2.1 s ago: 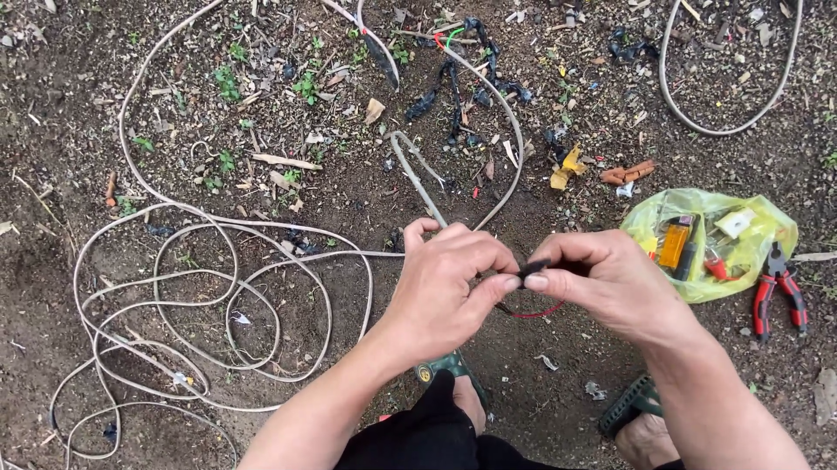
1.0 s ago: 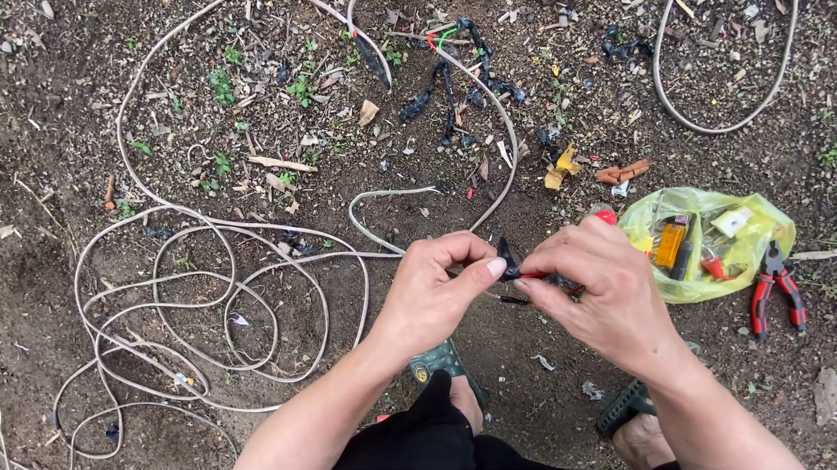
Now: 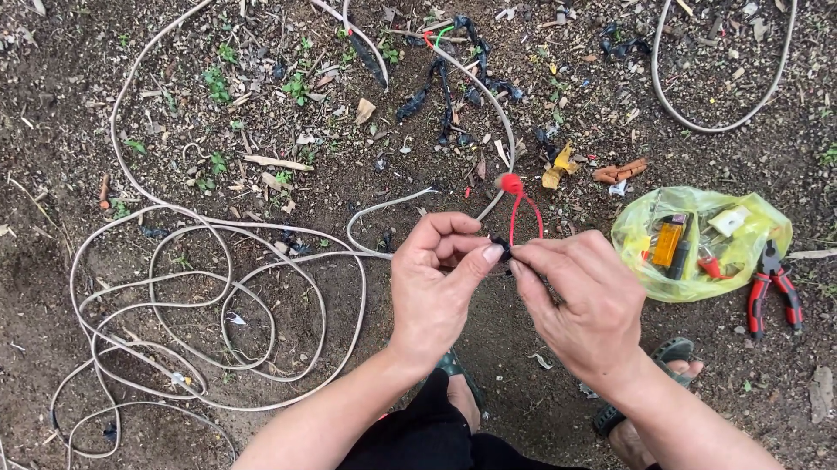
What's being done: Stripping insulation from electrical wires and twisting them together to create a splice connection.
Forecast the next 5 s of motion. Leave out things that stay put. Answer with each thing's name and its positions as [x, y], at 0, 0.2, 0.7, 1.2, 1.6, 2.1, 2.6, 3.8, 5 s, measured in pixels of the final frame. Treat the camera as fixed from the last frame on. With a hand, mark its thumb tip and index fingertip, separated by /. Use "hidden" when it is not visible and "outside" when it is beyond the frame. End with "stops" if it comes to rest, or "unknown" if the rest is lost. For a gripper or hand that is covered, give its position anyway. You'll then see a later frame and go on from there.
left hand: [499, 249]/[477, 226] [497, 250]/[473, 239] [488, 240]/[467, 233] [496, 244]/[472, 231] [500, 246]/[478, 235] [504, 246]/[479, 232] [504, 244]/[480, 228] [502, 280]/[482, 221] [514, 259]/[497, 212]
right hand: [512, 259]/[515, 248] [512, 252]/[513, 245] [515, 245]/[505, 248] [514, 249]/[508, 251] [524, 247]/[517, 253] [521, 246]/[514, 256] [528, 256]/[525, 261] [521, 269]/[522, 285] [535, 249]/[527, 257]

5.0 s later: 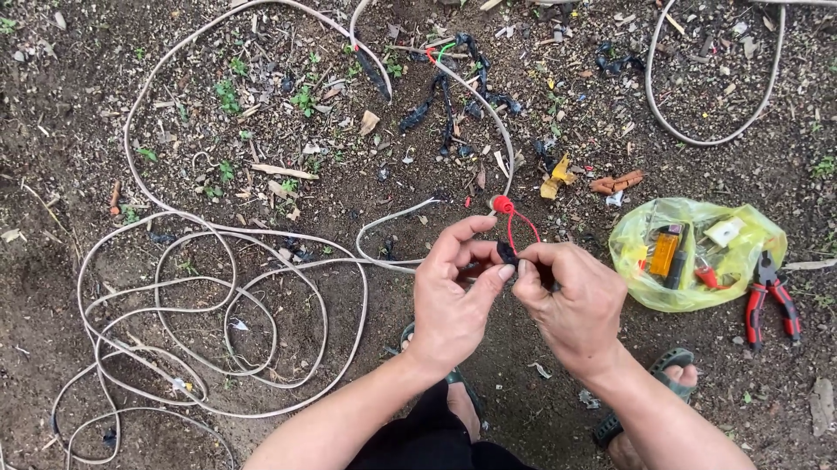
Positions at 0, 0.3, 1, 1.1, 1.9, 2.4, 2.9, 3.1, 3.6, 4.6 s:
short grey cable with red bulb socket: [510, 248] [508, 251] [509, 247] [509, 247] [506, 250] [512, 252] [505, 268] [501, 271] [496, 275] [515, 262]
strip of black electrical tape: [506, 255] [503, 260] [498, 253] [497, 255] [491, 255] [499, 257] [493, 265] [480, 276] [507, 280] [562, 286]
left hand: [511, 265]/[495, 219] [506, 265]/[494, 229] [498, 262]/[503, 240] [501, 263]/[508, 243] [478, 243]/[482, 244] [489, 253]/[488, 254] [489, 250]/[488, 251] [481, 247]/[483, 248] [485, 260]/[484, 237] [508, 271]/[513, 274]
right hand: [531, 256]/[524, 263] [535, 254]/[525, 258] [528, 249]/[520, 260] [526, 251]/[514, 256] [527, 248]/[517, 258] [523, 241]/[499, 241] [517, 268]/[505, 270] [502, 284]/[500, 272] [491, 278]/[484, 250] [520, 265]/[506, 250]

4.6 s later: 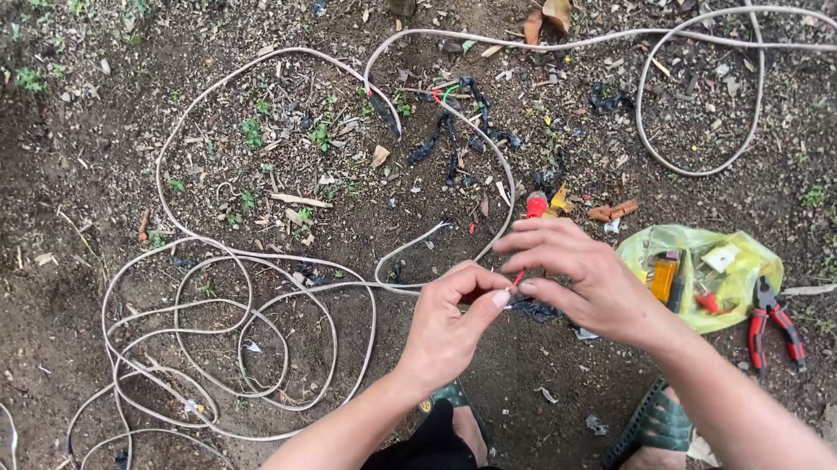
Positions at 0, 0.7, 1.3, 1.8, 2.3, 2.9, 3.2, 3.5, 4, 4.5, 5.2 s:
short grey cable with red bulb socket: [514, 285] [618, 296] [593, 335] [596, 301] [599, 264] [634, 283] [607, 278] [619, 280] [616, 280] [614, 284] [613, 287]
left hand: [507, 293]/[512, 296] [612, 303]/[611, 307] [577, 313]/[578, 317] [647, 325]/[617, 284] [707, 370]/[656, 363] [646, 314]/[651, 306] [628, 299]/[623, 298] [641, 298]/[634, 301] [644, 302]/[639, 300] [650, 306]/[643, 311] [645, 310]/[642, 310]
right hand: [519, 288]/[505, 273] [627, 290]/[623, 278] [639, 291]/[625, 291] [639, 321]/[627, 321] [649, 318]/[634, 327] [640, 348]/[635, 363] [665, 329]/[657, 297] [658, 316]/[660, 302] [659, 320]/[654, 316] [645, 324]/[654, 351] [657, 324]/[646, 335]

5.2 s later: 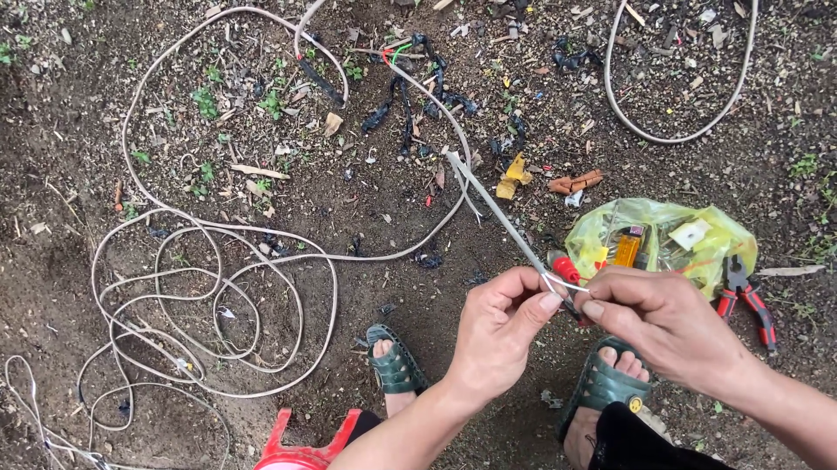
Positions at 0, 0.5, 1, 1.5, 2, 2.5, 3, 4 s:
short grey cable with red bulb socket: [540, 269] [540, 270] [532, 282] [532, 278] [578, 255] [590, 251] [603, 254] [608, 257]
left hand: [558, 296]/[562, 295] [559, 300]/[557, 297] [562, 307]/[555, 307] [559, 307]/[553, 292] [589, 315]/[584, 308] [579, 305]/[568, 313] [581, 306]/[574, 316] [589, 311]/[583, 317]
right hand: [585, 308]/[577, 319] [577, 321]/[574, 302] [567, 318]/[573, 312] [575, 305]/[577, 323] [593, 302]/[593, 302] [586, 315]/[587, 302] [592, 313]/[590, 308] [597, 314]/[600, 310]

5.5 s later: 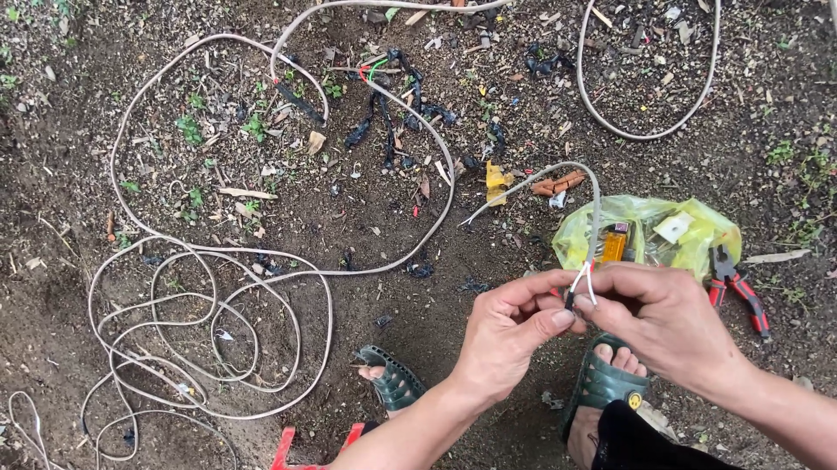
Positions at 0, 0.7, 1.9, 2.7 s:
short grey cable with red bulb socket: [588, 264] [616, 289] [623, 280] [620, 280]
left hand: [573, 319]/[576, 277] [585, 339]/[587, 309] [588, 321]/[599, 316] [594, 326]/[600, 323]
right hand: [577, 304]/[567, 304] [600, 321]/[578, 281] [603, 307]/[602, 308] [602, 309]/[597, 309]

